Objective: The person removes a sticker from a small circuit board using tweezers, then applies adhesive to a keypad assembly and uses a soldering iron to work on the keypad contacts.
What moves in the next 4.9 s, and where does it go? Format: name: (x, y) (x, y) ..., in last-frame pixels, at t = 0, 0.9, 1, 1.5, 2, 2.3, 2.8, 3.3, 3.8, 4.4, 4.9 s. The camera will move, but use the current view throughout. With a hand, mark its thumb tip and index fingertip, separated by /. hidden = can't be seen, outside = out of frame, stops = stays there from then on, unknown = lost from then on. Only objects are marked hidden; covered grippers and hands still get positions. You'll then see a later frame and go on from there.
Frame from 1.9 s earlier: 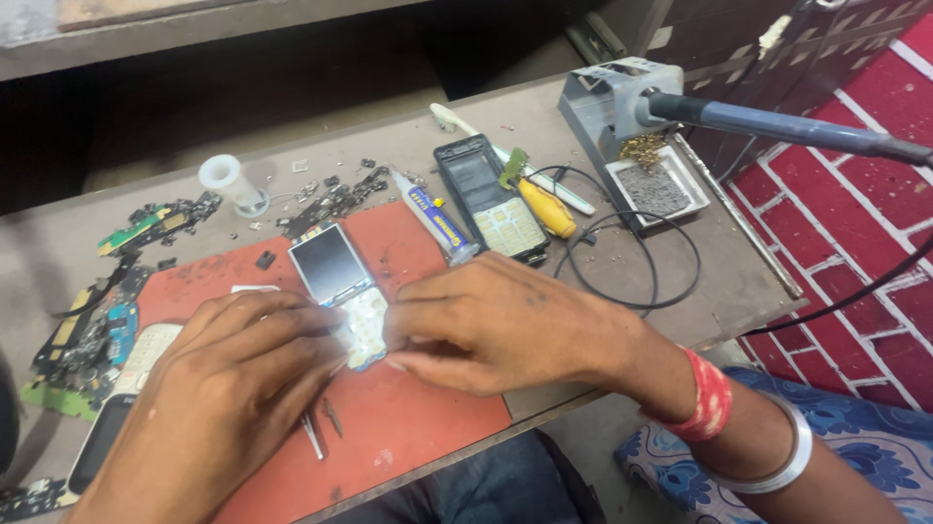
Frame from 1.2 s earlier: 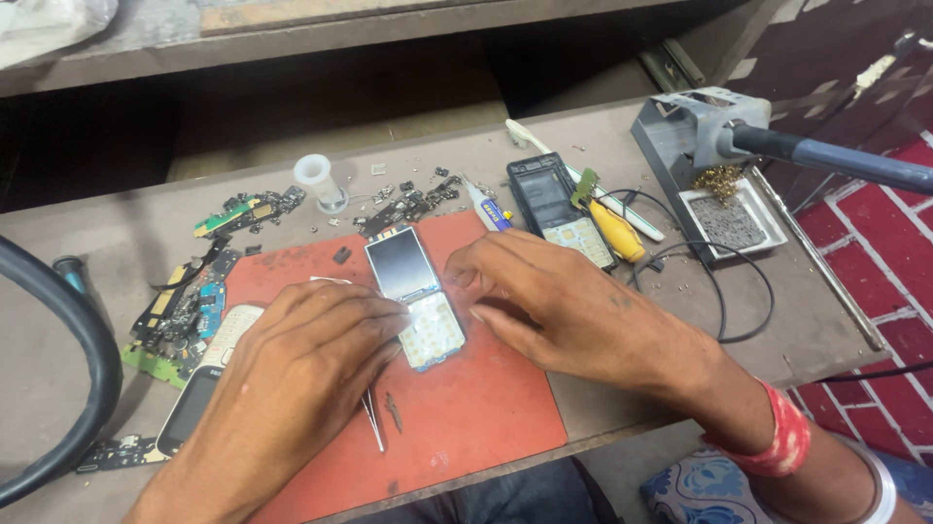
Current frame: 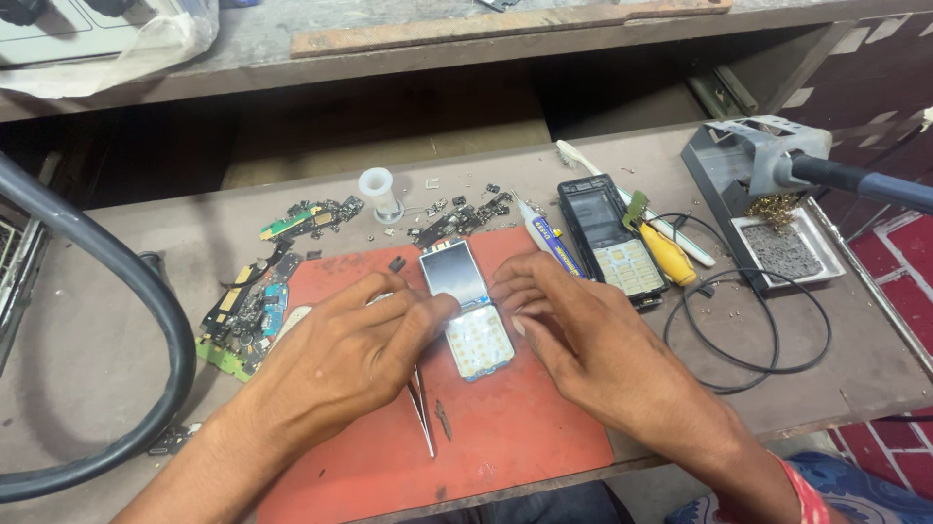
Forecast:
left hand: (413, 340)/(445, 297) (433, 353)/(457, 330) (434, 354)/(451, 335) (415, 345)/(420, 337) (417, 346)/(436, 321) (419, 347)/(442, 320) (414, 346)/(422, 336) (434, 353)/(424, 346) (435, 355)/(427, 345) (430, 321)/(428, 288) (418, 352)/(405, 280)
right hand: (515, 320)/(503, 284) (526, 326)/(506, 279) (526, 326)/(507, 281) (527, 326)/(507, 282) (527, 326)/(505, 284) (526, 326)/(506, 283) (524, 326)/(504, 285) (521, 322)/(505, 285) (510, 330)/(494, 297) (481, 385)/(484, 296) (490, 390)/(485, 298)

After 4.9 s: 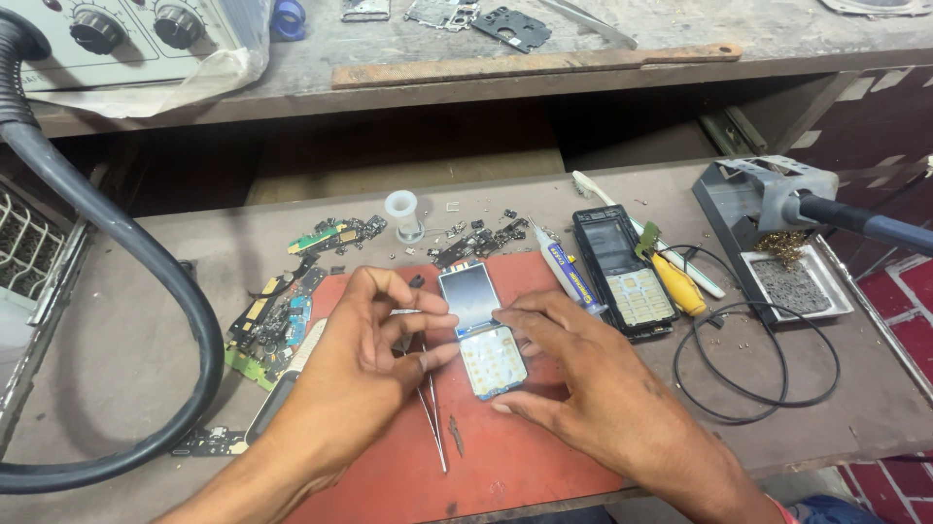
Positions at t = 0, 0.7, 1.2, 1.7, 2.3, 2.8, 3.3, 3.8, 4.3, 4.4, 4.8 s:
left hand: (430, 367)/(421, 296) (430, 364)/(421, 304) (422, 367)/(410, 311) (435, 361)/(415, 301) (452, 358)/(433, 304) (455, 357)/(436, 305) (455, 348)/(451, 303) (462, 345)/(443, 310) (462, 351)/(449, 318) stops
right hand: (499, 409)/(497, 318) (508, 406)/(501, 319) (511, 397)/(501, 319) (511, 398)/(501, 320) (512, 399)/(502, 321) (509, 397)/(500, 322) stops

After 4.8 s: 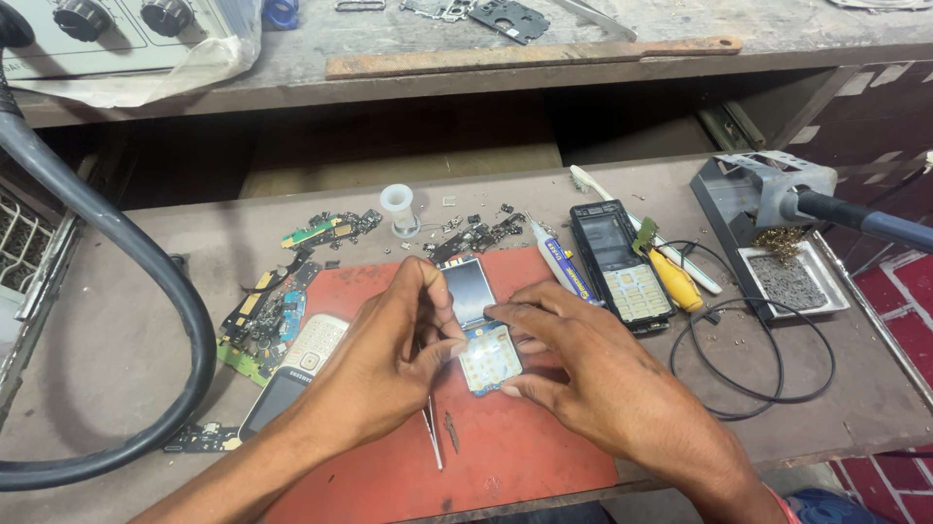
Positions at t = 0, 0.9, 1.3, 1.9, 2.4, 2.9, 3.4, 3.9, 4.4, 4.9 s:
white keypad dome sticker: (490, 360) (492, 361) (493, 365) (493, 363) (494, 369) (496, 376) (492, 376) (453, 336) (478, 334) (482, 338)
blue phone circuit board with screen: (478, 325) (477, 321) (480, 321) (480, 320) (479, 321) (478, 322) (478, 323) (478, 315) (474, 301) (475, 302)
left hand: (454, 346)/(437, 313) (472, 353)/(467, 342) (466, 370)/(470, 353) (464, 362)/(468, 338) (461, 371)/(464, 353) (467, 382)/(459, 370) (460, 377)/(453, 364) (418, 341)/(420, 341) (417, 344)/(416, 320) (441, 339)/(432, 311)
right hand: (503, 388)/(487, 310) (508, 391)/(489, 314) (507, 392)/(489, 317) (501, 386)/(488, 315) (504, 385)/(489, 319) (507, 387)/(491, 318) (504, 387)/(488, 321) (511, 389)/(491, 313) (512, 389)/(501, 310) (514, 390)/(510, 299)

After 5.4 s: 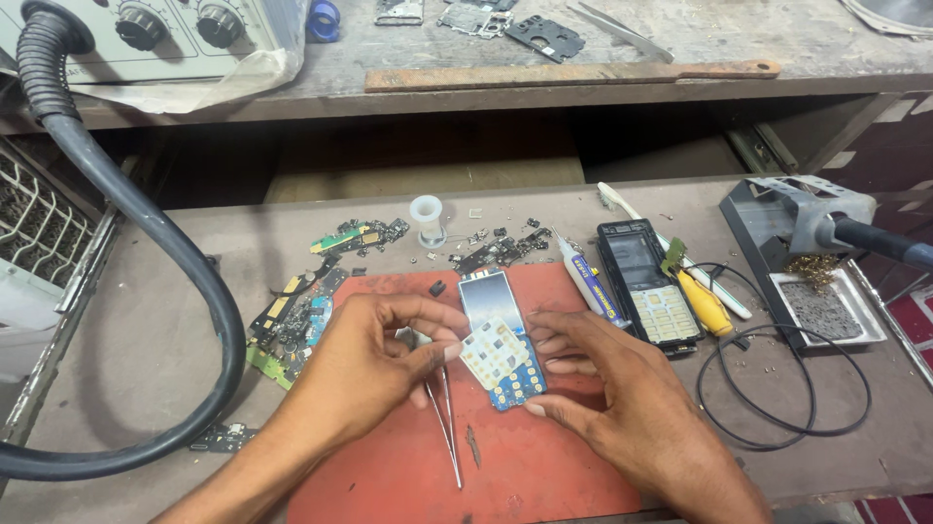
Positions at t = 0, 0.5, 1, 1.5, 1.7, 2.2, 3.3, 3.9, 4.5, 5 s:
white keypad dome sticker: (493, 352) (475, 360) (461, 361) (439, 354) (433, 353) (385, 324) (374, 345) (370, 347) stops
left hand: (457, 349)/(462, 335) (438, 352)/(454, 339) (424, 355)/(444, 342) (407, 343)/(425, 331) (405, 340)/(418, 325) (348, 313)/(368, 290) (352, 326)/(362, 302) (452, 362)/(451, 350) (485, 371)/(491, 354) (611, 381)/(638, 323)
right hand: (532, 405)/(530, 311) (535, 404)/(530, 313) (533, 403)/(529, 314) (537, 405)/(528, 329) (534, 403)/(521, 344) (537, 402)/(525, 347) (545, 403)/(530, 340) (539, 405)/(528, 323) (825, 279)/(820, 291) (877, 290)/(878, 300)

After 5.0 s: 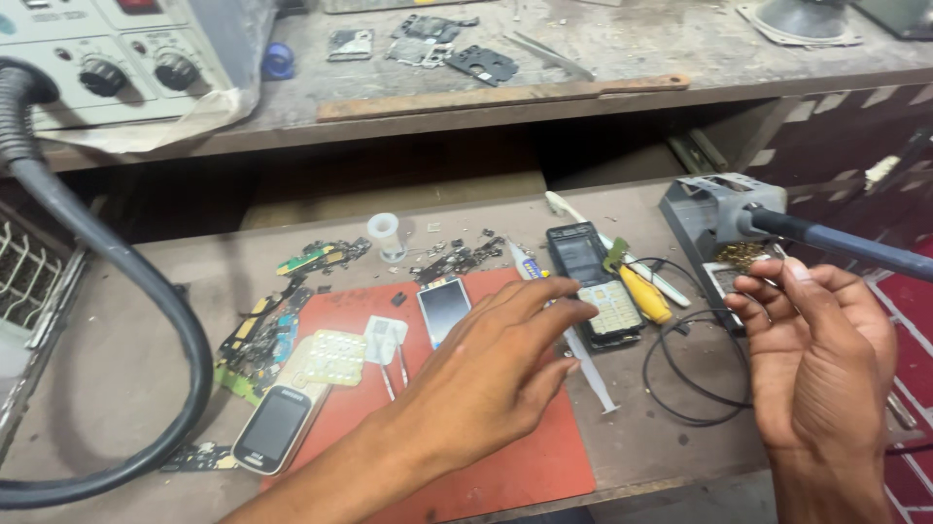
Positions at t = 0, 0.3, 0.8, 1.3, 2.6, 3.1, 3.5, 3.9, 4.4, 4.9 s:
blue-handled soldering iron: (845, 245) (845, 245) (861, 260) outside (901, 283) (927, 298) (914, 292) outside (913, 300) (932, 317)
left hand: (568, 370)/(587, 313) (657, 374)/(673, 280) (685, 302)/(691, 204) (698, 257)/(697, 182) (651, 253)/(692, 200) (654, 262)/(696, 201) (653, 261)/(691, 200) (652, 259)/(689, 197) stops
right hand: (802, 268)/(805, 278) (861, 265)/(889, 245) (772, 240)/(785, 222) (863, 235)/(849, 244) (805, 258)/(792, 272) (840, 262)/(823, 276) (835, 265)/(817, 282) (841, 272)/(826, 302) (833, 267)/(819, 290) (839, 273)/(823, 293)

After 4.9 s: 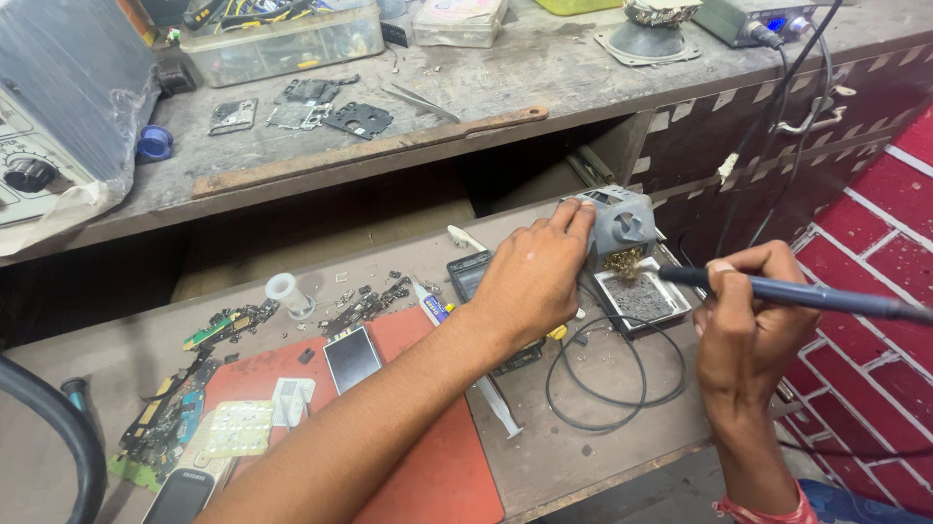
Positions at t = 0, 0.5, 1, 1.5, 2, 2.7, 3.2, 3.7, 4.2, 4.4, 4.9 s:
blue-handled soldering iron: (776, 291) (766, 293) (781, 302) (755, 284) (758, 303) (773, 309) (819, 307) (805, 309) (757, 290) (782, 309) (773, 316)
left hand: (560, 273)/(584, 205) (552, 274)/(581, 207) (554, 280)/(583, 210) (558, 276)/(586, 209) (553, 269)/(581, 213) (552, 273)/(580, 216) (554, 268)/(581, 221) (556, 264)/(583, 219) (556, 264)/(583, 223) stops
right hand: (719, 258)/(710, 279) (708, 255)/(699, 279) (738, 267)/(717, 290) (695, 251)/(692, 259) (710, 262)/(693, 280) (728, 275)/(707, 283) (806, 269)/(789, 292) (789, 282)/(787, 284) (695, 260)/(706, 272) (718, 264)/(727, 279) (704, 270)/(711, 276)

